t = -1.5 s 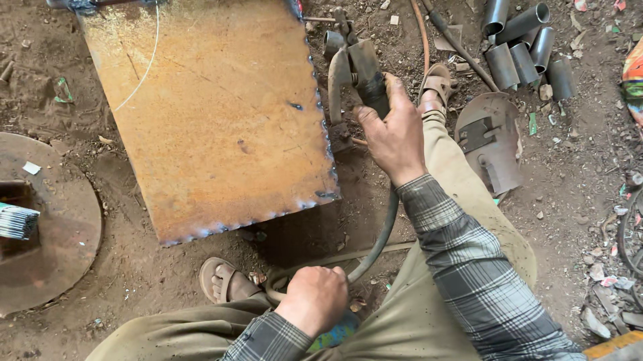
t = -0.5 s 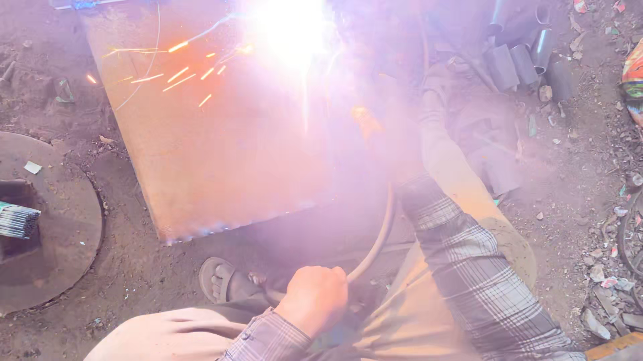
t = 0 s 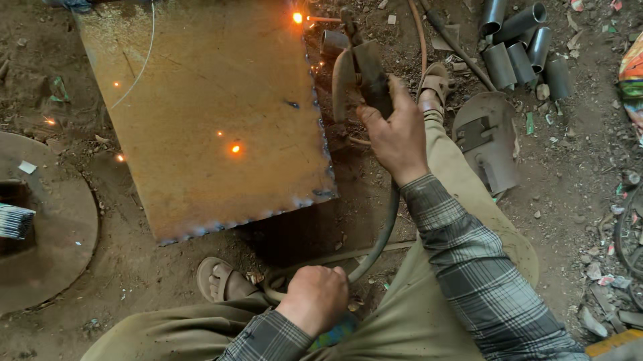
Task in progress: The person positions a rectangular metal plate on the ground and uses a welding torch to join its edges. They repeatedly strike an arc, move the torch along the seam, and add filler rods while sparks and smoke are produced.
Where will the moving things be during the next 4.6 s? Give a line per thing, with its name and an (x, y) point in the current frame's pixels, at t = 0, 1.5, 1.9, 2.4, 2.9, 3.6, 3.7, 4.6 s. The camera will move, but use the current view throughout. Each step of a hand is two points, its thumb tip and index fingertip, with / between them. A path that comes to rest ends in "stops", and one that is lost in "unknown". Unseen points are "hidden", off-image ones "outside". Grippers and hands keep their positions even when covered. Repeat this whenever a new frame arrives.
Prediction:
right hand: (361, 107)/(372, 82) (353, 110)/(373, 74) (360, 122)/(363, 88) (356, 111)/(377, 78) (366, 98)/(372, 82) (356, 117)/(366, 86) (355, 117)/(365, 85) (355, 120)/(358, 85)

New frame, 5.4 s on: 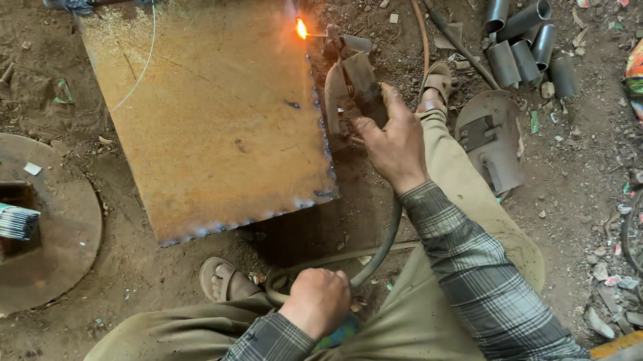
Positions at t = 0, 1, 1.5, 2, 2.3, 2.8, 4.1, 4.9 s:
right hand: (363, 119)/(380, 85) (362, 117)/(379, 84) (360, 120)/(375, 85) (363, 119)/(372, 87) (361, 118)/(377, 84) (359, 125)/(368, 95) stops

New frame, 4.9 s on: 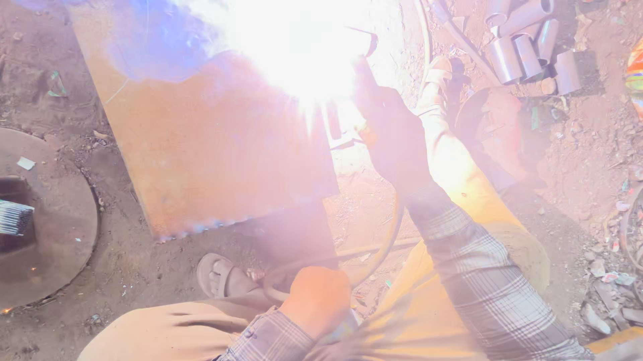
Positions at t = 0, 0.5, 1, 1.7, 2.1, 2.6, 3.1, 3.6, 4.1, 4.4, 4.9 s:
right hand: (361, 124)/(366, 93) (357, 126)/(357, 91) (362, 123)/(374, 91) (359, 124)/(372, 91) (362, 125)/(375, 91) (361, 130)/(368, 99) (373, 130)/(367, 91) (362, 126)/(374, 91) (362, 130)/(375, 93) stops

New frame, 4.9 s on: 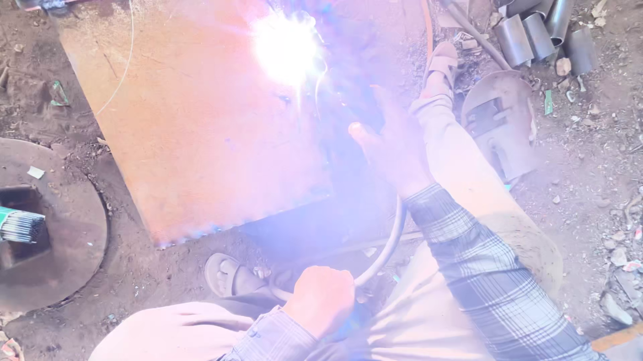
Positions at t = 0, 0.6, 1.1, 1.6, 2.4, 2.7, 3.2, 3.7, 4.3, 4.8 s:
left hand: (343, 289)/(337, 290) (348, 290)/(340, 290) (346, 294)/(337, 294) (347, 293)/(337, 293) (346, 301)/(341, 301) (351, 292)/(342, 294) (349, 294)/(342, 293) (347, 300)/(341, 303) (351, 291)/(343, 291) (348, 293)/(341, 292)
right hand: (357, 127)/(371, 89) (361, 123)/(375, 85) (361, 128)/(368, 96) (363, 125)/(374, 89) (355, 132)/(361, 96) (363, 130)/(370, 93) (363, 129)/(373, 95) (356, 130)/(360, 96) (358, 130)/(370, 94) (360, 130)/(374, 92)

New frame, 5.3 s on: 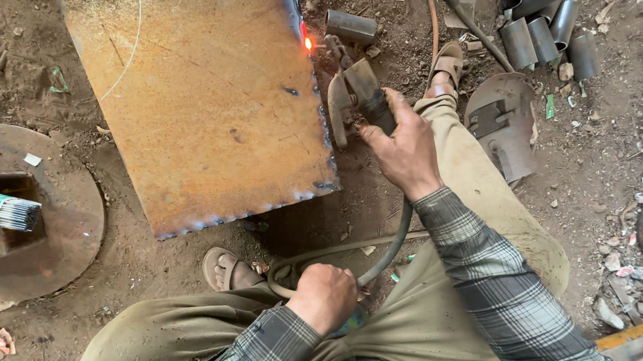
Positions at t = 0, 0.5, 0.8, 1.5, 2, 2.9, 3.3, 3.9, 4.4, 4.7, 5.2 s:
right hand: (364, 127)/(377, 91) (364, 128)/(370, 95) (363, 124)/(376, 88) (360, 129)/(359, 86) (364, 126)/(375, 91) (367, 126)/(378, 93) (361, 128)/(370, 93) (363, 132)/(372, 102) (366, 128)/(377, 92) (364, 133)/(372, 98) (364, 134)/(367, 91)

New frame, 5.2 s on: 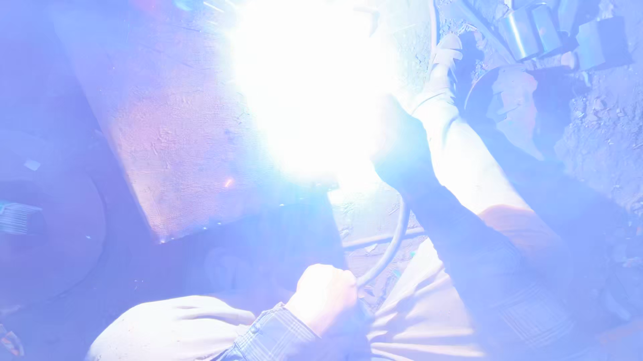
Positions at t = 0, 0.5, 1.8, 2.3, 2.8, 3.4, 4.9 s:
welding electrode holder with grey cable: (359, 89) (382, 102) (345, 106) stops
left hand: (350, 290)/(338, 295) (335, 285)/(329, 286) (308, 292)/(303, 299) (312, 292)/(308, 295) (314, 292)/(306, 299) (312, 297)/(307, 302) (313, 292)/(308, 295)
right hand: (362, 130)/(363, 87) (383, 150)/(394, 112) (346, 142)/(358, 109) (345, 148)/(359, 114) (348, 142)/(362, 107) (345, 146)/(357, 110) (345, 146)/(360, 109)

